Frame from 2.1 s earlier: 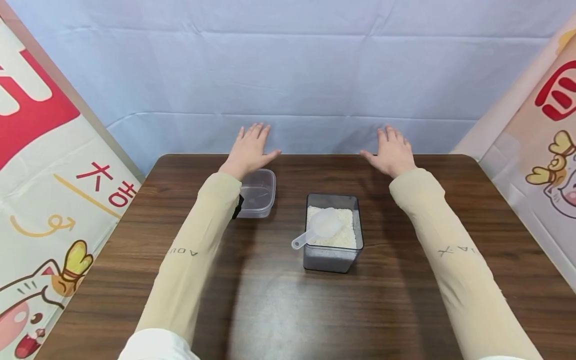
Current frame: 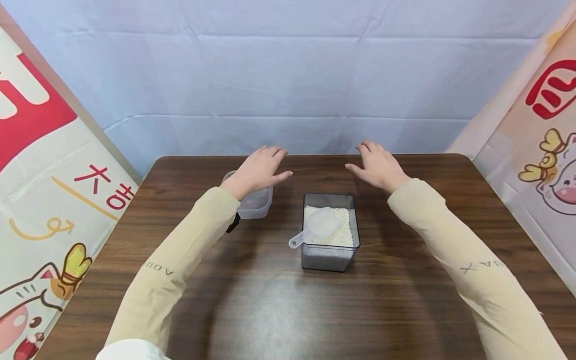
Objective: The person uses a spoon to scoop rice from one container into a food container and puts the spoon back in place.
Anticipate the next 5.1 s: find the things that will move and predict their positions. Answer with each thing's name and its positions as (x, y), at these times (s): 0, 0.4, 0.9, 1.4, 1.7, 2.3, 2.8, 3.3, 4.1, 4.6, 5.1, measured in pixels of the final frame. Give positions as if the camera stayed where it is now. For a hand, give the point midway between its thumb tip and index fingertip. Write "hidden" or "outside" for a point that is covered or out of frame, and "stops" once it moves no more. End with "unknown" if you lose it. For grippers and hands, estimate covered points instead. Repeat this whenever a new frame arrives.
left hand: (297, 163) (300, 169) (303, 174) (302, 178) (301, 181) (304, 186) (302, 189) (302, 193) (302, 200) (301, 203) (299, 207)
right hand: (358, 156) (359, 159) (359, 163) (358, 169) (359, 171) (358, 177) (361, 179) (362, 181) (364, 186) stops

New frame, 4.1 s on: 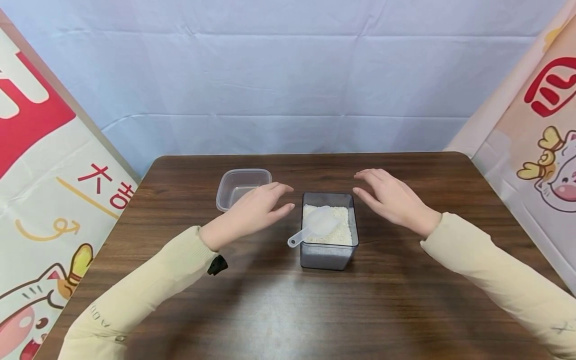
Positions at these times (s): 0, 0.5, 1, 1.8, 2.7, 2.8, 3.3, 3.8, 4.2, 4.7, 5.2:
left hand: (300, 198) (299, 201) (297, 205) (298, 209) (301, 216) (301, 217) (301, 220) (301, 226) (304, 233) (308, 238) (310, 241)
right hand: (362, 184) (362, 186) (361, 188) (360, 190) (355, 192) stops

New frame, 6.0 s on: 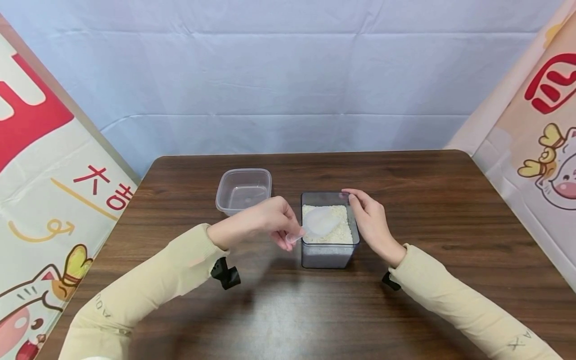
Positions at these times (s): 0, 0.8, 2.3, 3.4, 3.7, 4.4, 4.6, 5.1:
translucent plastic scoop: (317, 223) (318, 222) (314, 209) (308, 200) (307, 202) (310, 205) stops
left hand: (307, 237) (307, 230) (298, 201) (295, 189) (297, 189) (310, 187) (312, 187) (317, 188)

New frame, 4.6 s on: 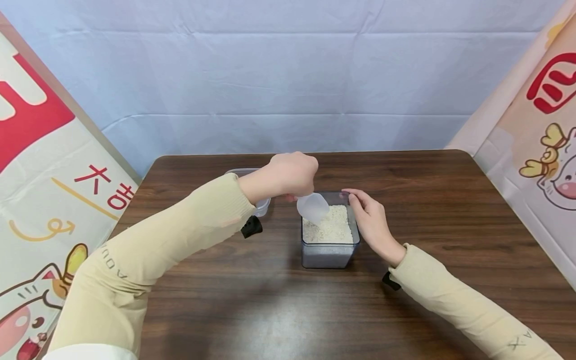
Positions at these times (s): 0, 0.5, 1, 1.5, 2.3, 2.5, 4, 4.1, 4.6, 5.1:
translucent plastic scoop: (311, 206) (313, 207) (315, 210) (316, 210) (316, 211) (316, 212) (318, 218) stops
left hand: (313, 187) (317, 188) (317, 192) (318, 194) (315, 195) (313, 197) (312, 211) (312, 212) (312, 215) (313, 220)

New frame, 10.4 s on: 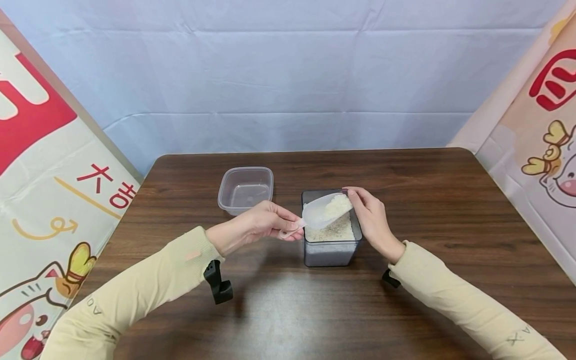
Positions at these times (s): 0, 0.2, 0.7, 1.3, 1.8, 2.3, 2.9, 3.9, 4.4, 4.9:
translucent plastic scoop: (321, 212) (322, 211) (322, 211) (322, 211) (322, 210) (318, 206) (312, 200) (296, 187) (282, 181) (270, 179)
left hand: (308, 226) (308, 226) (308, 226) (308, 225) (307, 226) (303, 222) (297, 218) (281, 208) (269, 203) (257, 201)

